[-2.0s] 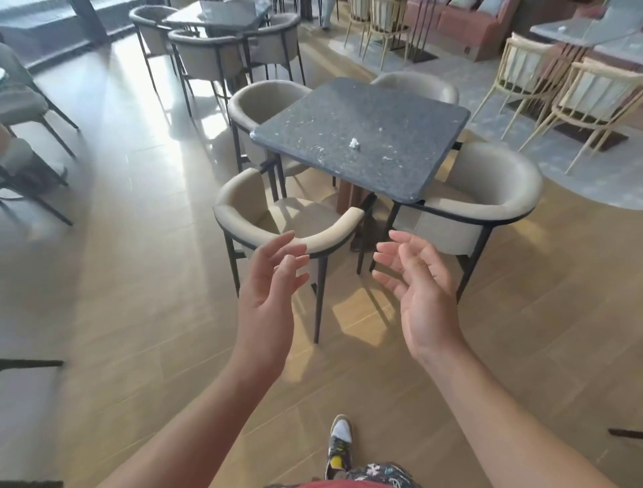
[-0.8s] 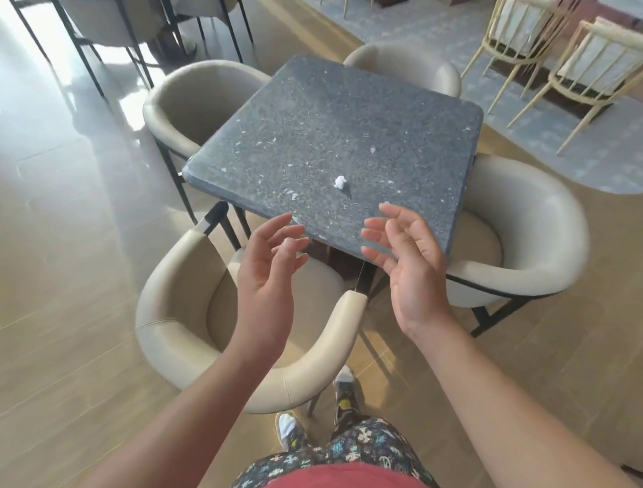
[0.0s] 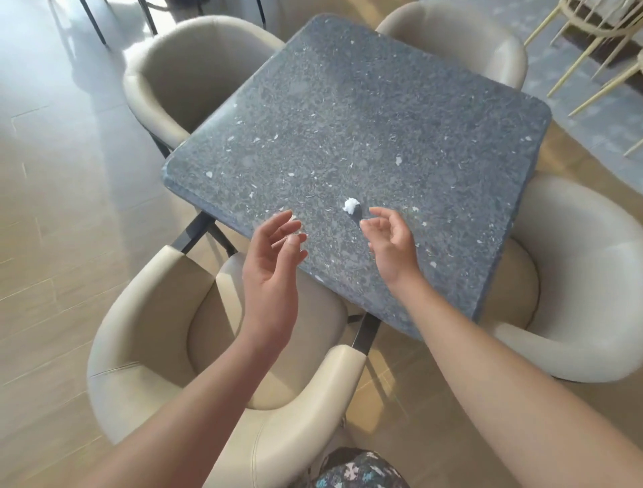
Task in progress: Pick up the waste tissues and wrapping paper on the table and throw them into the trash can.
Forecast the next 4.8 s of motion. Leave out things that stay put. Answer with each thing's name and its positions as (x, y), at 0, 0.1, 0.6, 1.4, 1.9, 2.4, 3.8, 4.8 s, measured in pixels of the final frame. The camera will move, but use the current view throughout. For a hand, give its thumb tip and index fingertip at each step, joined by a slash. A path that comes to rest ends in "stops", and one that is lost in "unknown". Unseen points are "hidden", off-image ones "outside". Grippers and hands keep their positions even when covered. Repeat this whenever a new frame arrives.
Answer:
small white crumpled paper ball: (351, 205) (351, 205) (344, 212) (197, 258) outside hidden hidden hidden
left hand: (294, 235)/(291, 215) (298, 222)/(295, 207) (289, 221)/(285, 206) (54, 361)/(45, 327) unknown
right hand: (361, 220)/(366, 212) (352, 213)/(360, 204) (351, 212)/(346, 203) (190, 268)/(177, 252) outside unknown

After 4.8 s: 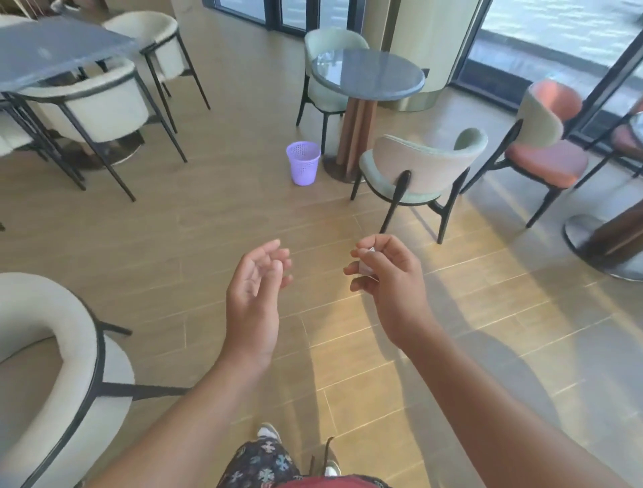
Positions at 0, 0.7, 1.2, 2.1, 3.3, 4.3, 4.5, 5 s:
small white crumpled paper ball: (367, 265) (290, 134) (280, 90) (294, 54) (314, 123) (296, 164) stops
left hand: (275, 261)/(280, 245) (214, 97)/(220, 91) (225, 52)/(229, 49) (252, 8)/(257, 10) (286, 91)/(288, 90) (283, 115)/(285, 115) (284, 104)/(286, 105) (286, 52)/(287, 52)
right hand: (359, 255)/(359, 250) (270, 104)/(269, 98) (266, 61)/(263, 55) (281, 25)/(281, 21) (303, 99)/(303, 99) (301, 132)/(301, 137) (301, 114)/(302, 114) (309, 56)/(311, 59)

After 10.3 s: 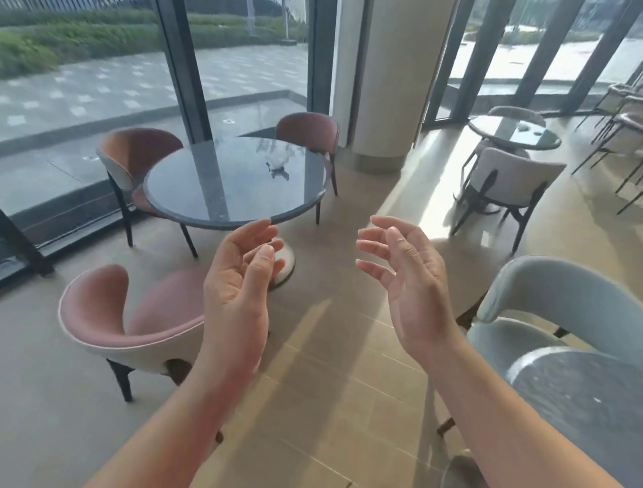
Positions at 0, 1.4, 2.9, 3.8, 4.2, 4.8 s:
large crumpled white tissue: (277, 168) (277, 168) (263, 140) (225, 169) (242, 243) outside
left hand: (264, 250)/(266, 222) (269, 110)/(267, 109) (249, 123)/(245, 125) (224, 178)/(213, 176) (271, 263)/(257, 266) outside
right hand: (389, 233)/(372, 223) (299, 110)/(298, 110) (262, 133)/(260, 135) (215, 159)/(212, 170) (221, 237)/(226, 252) outside

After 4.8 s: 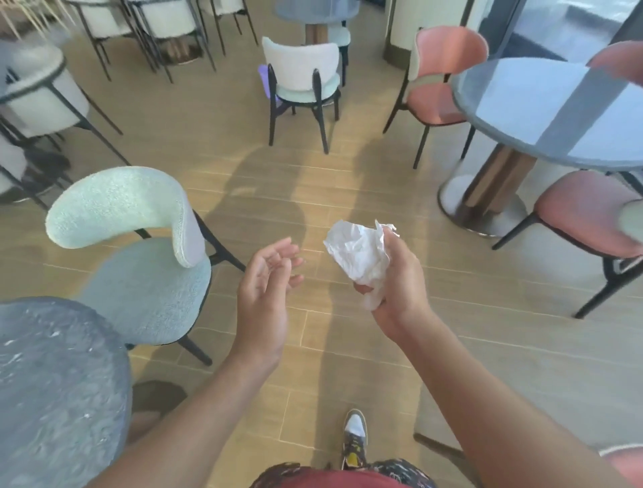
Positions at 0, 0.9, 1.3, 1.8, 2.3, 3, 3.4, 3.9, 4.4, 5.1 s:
large crumpled white tissue: (360, 255) (260, 100) (247, 68) (240, 27) (216, 10) outside outside outside outside (270, 30)
left hand: (284, 259)/(291, 243) (194, 65)/(198, 60) (195, 33)/(199, 30) outside outside outside outside outside outside outside
right hand: (377, 235)/(354, 240) (252, 61)/(242, 70) (240, 29)/(231, 37) outside outside outside outside outside outside outside

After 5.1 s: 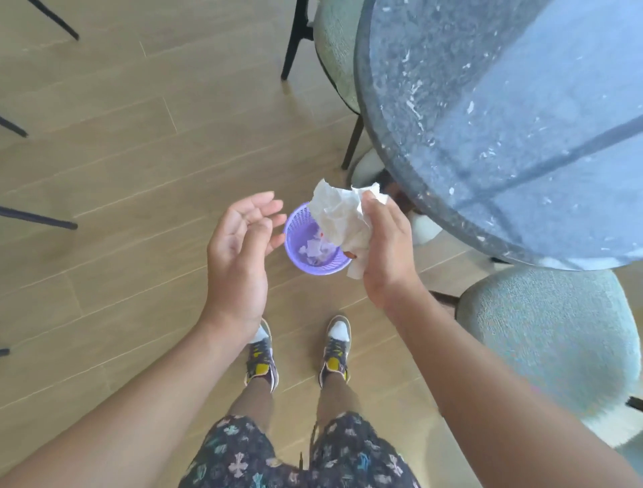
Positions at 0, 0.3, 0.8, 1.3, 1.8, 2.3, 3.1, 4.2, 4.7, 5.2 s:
large crumpled white tissue: (344, 218) (340, 238) (346, 255) (316, 241) (316, 241) (316, 241) (316, 241) hidden hidden hidden
left hand: (266, 222)/(274, 200) (276, 216)/(283, 206) (288, 226)/(293, 220) (273, 235)/(278, 227) (284, 213)/(289, 201) (274, 112)/(304, 78) unknown
right hand: (361, 197)/(346, 209) (344, 220)/(332, 225) (346, 235)/(337, 240) (319, 220)/(314, 227) (360, 227)/(352, 219) (626, 199)/(555, 167) unknown

